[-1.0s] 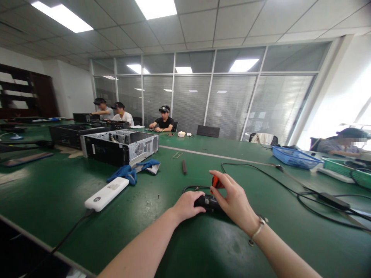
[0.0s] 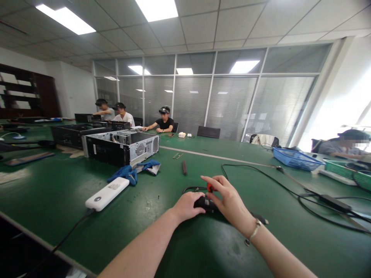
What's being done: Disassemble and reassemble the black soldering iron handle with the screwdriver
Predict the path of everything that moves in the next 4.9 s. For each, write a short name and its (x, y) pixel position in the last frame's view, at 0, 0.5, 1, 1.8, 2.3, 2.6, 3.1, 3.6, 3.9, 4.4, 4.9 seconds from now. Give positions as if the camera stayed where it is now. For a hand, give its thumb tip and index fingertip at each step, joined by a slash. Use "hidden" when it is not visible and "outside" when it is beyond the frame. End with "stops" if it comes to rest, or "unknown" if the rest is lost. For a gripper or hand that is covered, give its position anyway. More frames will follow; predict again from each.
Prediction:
orange and black screwdriver: (210, 189) (210, 188) (212, 186) (212, 186) (212, 185) (212, 185) (212, 185) (211, 185) (213, 183) (215, 181) (217, 179)
black plastic handle cover: (208, 203) (207, 202) (203, 200) (202, 199) (203, 199) (202, 199) (207, 201) (201, 199) stops
left hand: (206, 214)/(206, 201) (206, 213)/(206, 201) (205, 207)/(207, 197) (204, 206)/(206, 196) (205, 206)/(207, 196) (205, 206)/(206, 197) (205, 211)/(207, 195) (203, 207)/(205, 195) stops
right hand: (212, 193)/(202, 178) (213, 192)/(202, 177) (214, 191)/(204, 173) (214, 191)/(205, 173) (214, 191)/(205, 173) (213, 190)/(205, 173) (215, 190)/(204, 175) (212, 191)/(205, 173) stops

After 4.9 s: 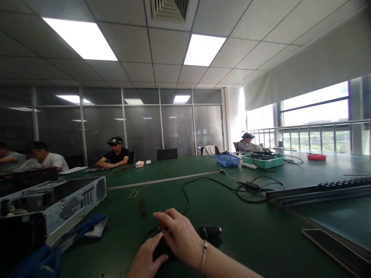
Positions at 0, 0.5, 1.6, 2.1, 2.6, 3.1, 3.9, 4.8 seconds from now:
orange and black screwdriver: (165, 219) (166, 216) (203, 265) stops
black corded soldering iron body: (184, 238) (185, 238) (186, 238) (186, 239) (189, 244) (191, 240) (187, 235) (251, 208)
black plastic handle cover: (162, 246) (164, 244) (182, 236) (182, 238) (185, 245) (186, 239) (183, 233) (243, 203)
left hand: (164, 258)/(168, 236) (165, 257)/(167, 235) (165, 245)/(166, 232) (164, 247)/(166, 235) (164, 259)/(170, 240) (165, 252)/(168, 232) (163, 242)/(163, 228) (159, 250)/(161, 245)
right hand: (167, 231)/(155, 214) (168, 226)/(164, 198) (203, 241)/(199, 226) (202, 247)/(198, 229) (203, 248)/(199, 237) (202, 246)/(196, 233) (204, 240)/(199, 222) (252, 209)/(257, 206)

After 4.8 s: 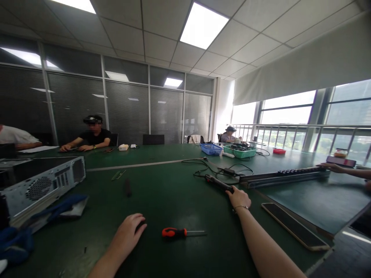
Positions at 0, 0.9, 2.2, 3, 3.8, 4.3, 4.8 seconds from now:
black corded soldering iron body: (227, 188) (230, 189) (230, 189) (232, 190) (237, 195) (236, 193) (234, 192)
right hand: (228, 189)/(232, 187) (232, 192)/(233, 186) (231, 191)/(233, 188) (233, 191)/(234, 189) (225, 188)/(228, 187) (227, 186)/(229, 188) (226, 189)/(223, 187)

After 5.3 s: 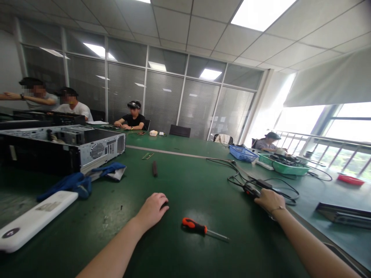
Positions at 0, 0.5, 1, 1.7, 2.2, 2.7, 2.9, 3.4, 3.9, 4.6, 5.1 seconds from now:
black corded soldering iron body: (271, 207) (269, 206) (276, 214) stops
black plastic handle cover: (256, 192) (255, 192) (262, 187) (250, 204) (250, 201) (249, 202) (252, 202) (249, 204) (256, 199) stops
right hand: (257, 198)/(262, 198) (258, 199)/(262, 202) (259, 190)/(263, 191) (250, 206)/(253, 204) (255, 207)/(254, 199) (254, 206)/(255, 200) (258, 207)/(255, 197) (262, 207)/(255, 207) (254, 201)/(257, 196) (253, 201)/(258, 197) (258, 204)/(257, 198)

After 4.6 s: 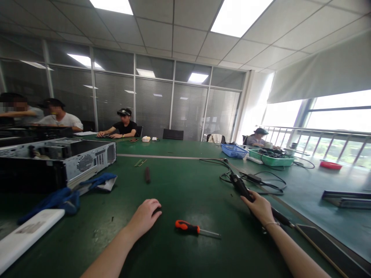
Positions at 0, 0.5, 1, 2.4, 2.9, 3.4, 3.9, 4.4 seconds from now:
black corded soldering iron body: (265, 208) (265, 208) (265, 208) (256, 202) (253, 200) (261, 206) (258, 203) (258, 203)
black plastic handle cover: (246, 194) (248, 195) (245, 193) (237, 206) (237, 206) (237, 206) (237, 206) (232, 203)
right hand: (243, 196)/(247, 192) (248, 199)/(247, 193) (243, 196)/(244, 189) (247, 187)/(247, 189) (247, 183)/(247, 184) (239, 196)/(237, 196) (234, 194)/(236, 197) (228, 202)/(233, 202)

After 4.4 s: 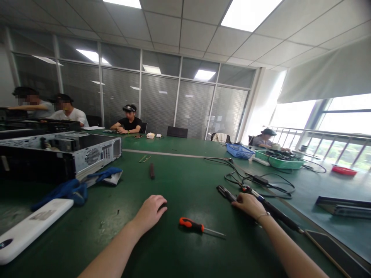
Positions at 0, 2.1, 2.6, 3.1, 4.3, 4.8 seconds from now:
black corded soldering iron body: (271, 208) (271, 208) (271, 208) (271, 208) (271, 208) (248, 201)
black plastic handle cover: (237, 203) (237, 204) (237, 204) (234, 207) (189, 211) (189, 211)
right hand: (233, 202)/(238, 202) (188, 222)/(184, 227) (196, 229)/(189, 228) (213, 204)/(214, 200) (254, 201)/(258, 198) (245, 201)/(243, 195)

